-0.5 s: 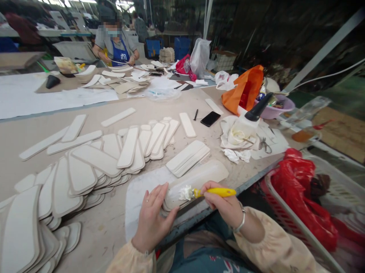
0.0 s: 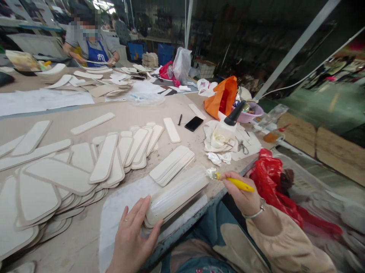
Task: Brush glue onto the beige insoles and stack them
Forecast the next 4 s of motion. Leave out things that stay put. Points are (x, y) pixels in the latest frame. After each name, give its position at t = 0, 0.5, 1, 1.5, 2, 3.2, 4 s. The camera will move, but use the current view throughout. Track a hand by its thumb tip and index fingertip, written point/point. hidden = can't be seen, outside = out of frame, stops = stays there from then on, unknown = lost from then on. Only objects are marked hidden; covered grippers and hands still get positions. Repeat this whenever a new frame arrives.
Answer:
yellow glue brush: (232, 181) (186, 219) (231, 188) (193, 227) (190, 213) (215, 193) (225, 173)
right hand: (224, 181)/(221, 180) (183, 220)/(179, 218) (223, 189)/(219, 189) (187, 232)/(182, 236) (184, 215)/(179, 218) (211, 196)/(207, 192) (218, 175)/(218, 171)

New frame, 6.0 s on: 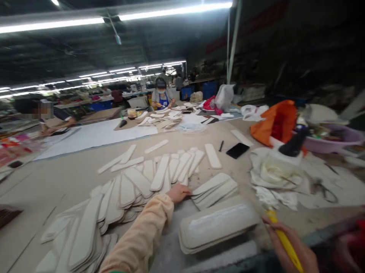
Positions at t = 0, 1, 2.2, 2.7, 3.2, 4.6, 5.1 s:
yellow glue brush: (281, 235) (267, 196) (254, 207) (253, 207) (253, 208) (267, 212) (274, 194)
beige insole: (218, 224) (218, 224) (218, 224) (218, 224) (218, 224) (216, 222) (234, 227)
white insole pad: (211, 185) (219, 206) (217, 218) (217, 219) (217, 220) (217, 219) (231, 225)
left hand: (194, 195)/(194, 195) (191, 211)/(191, 215) (187, 239)/(186, 226) (190, 247)/(196, 237) (187, 240)/(187, 222) (190, 229)/(185, 214) (226, 226)/(221, 227)
right hand: (270, 235)/(273, 228) (253, 197)/(262, 192) (238, 205)/(248, 201) (239, 207)/(248, 202) (239, 207)/(248, 203) (252, 210)/(261, 208) (250, 198)/(268, 194)

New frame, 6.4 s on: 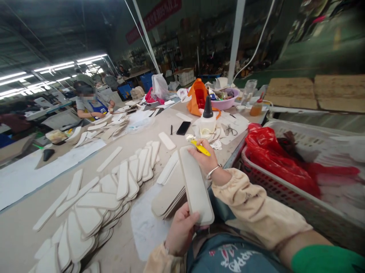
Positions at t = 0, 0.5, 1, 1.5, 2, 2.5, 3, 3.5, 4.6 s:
yellow glue brush: (199, 146) (200, 148) (199, 147) (204, 148) (195, 160) (170, 191) (192, 161) (208, 150) (198, 159)
beige insole: (196, 186) (197, 187) (194, 189) (195, 185) (176, 190) (176, 190) (179, 191) (166, 182) (126, 178)
white insole pad: (196, 186) (197, 188) (194, 190) (194, 187) (175, 191) (175, 190) (179, 191) (166, 182) (126, 177)
left hand: (201, 211)/(203, 203) (199, 213)/(202, 206) (197, 208)/(199, 206) (199, 203)/(196, 199) (163, 202)/(155, 197) (163, 201)/(155, 197) (162, 205)/(161, 200) (139, 189)/(135, 190) (166, 211)/(153, 196)
right hand: (189, 150)/(197, 147) (191, 151)/(199, 149) (190, 151)/(197, 149) (196, 151)/(203, 149) (190, 163)/(191, 161) (166, 207)/(165, 197) (187, 165)/(188, 162) (200, 153)/(205, 149) (191, 167)/(194, 160)

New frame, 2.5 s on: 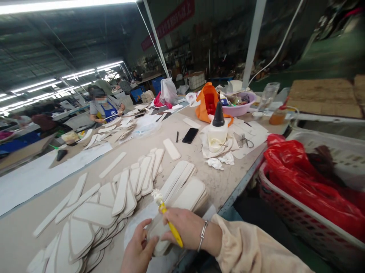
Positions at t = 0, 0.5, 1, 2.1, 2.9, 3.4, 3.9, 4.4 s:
yellow glue brush: (168, 220) (197, 181) (218, 170) (204, 179) (185, 210) (186, 205) (189, 210) (201, 193)
beige insole: (177, 210) (181, 213) (166, 202) (122, 190) stops
white insole pad: (177, 209) (180, 212) (165, 201) (122, 189) stops
left hand: (159, 231)/(151, 222) (158, 236)/(156, 227) (127, 220)/(124, 218) (161, 243)/(147, 222) (164, 248)/(146, 225) (162, 245)/(145, 225) stops
right hand: (161, 243)/(162, 227) (190, 185)/(193, 181) (208, 173)/(214, 168) (196, 187)/(199, 179) (179, 212)/(179, 213) (180, 205)/(181, 208) (185, 208)/(184, 210) (196, 191)/(198, 195)

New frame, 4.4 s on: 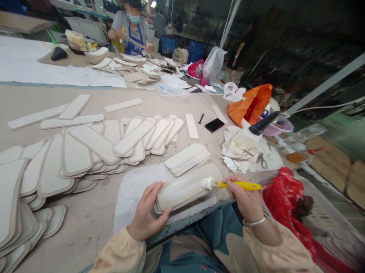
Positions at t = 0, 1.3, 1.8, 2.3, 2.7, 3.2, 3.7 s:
yellow glue brush: (233, 185) (194, 202) (207, 199) (230, 185) (228, 196) (227, 190) (231, 197)
right hand: (229, 180)/(225, 184) (191, 200)/(187, 204) (202, 197)/(198, 200) (227, 187)/(222, 181) (223, 197)/(218, 192) (223, 192)/(218, 189) (228, 199)/(222, 194)

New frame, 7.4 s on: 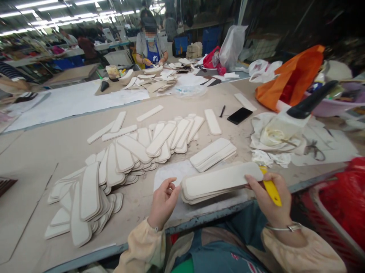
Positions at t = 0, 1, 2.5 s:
yellow glue brush: (269, 184) (268, 176) (264, 168)
left hand: (179, 187)/(176, 180) (188, 189)/(183, 179) (189, 188)/(182, 178)
right hand: (247, 177)/(262, 179) (252, 172)/(260, 174) (246, 171)/(257, 165)

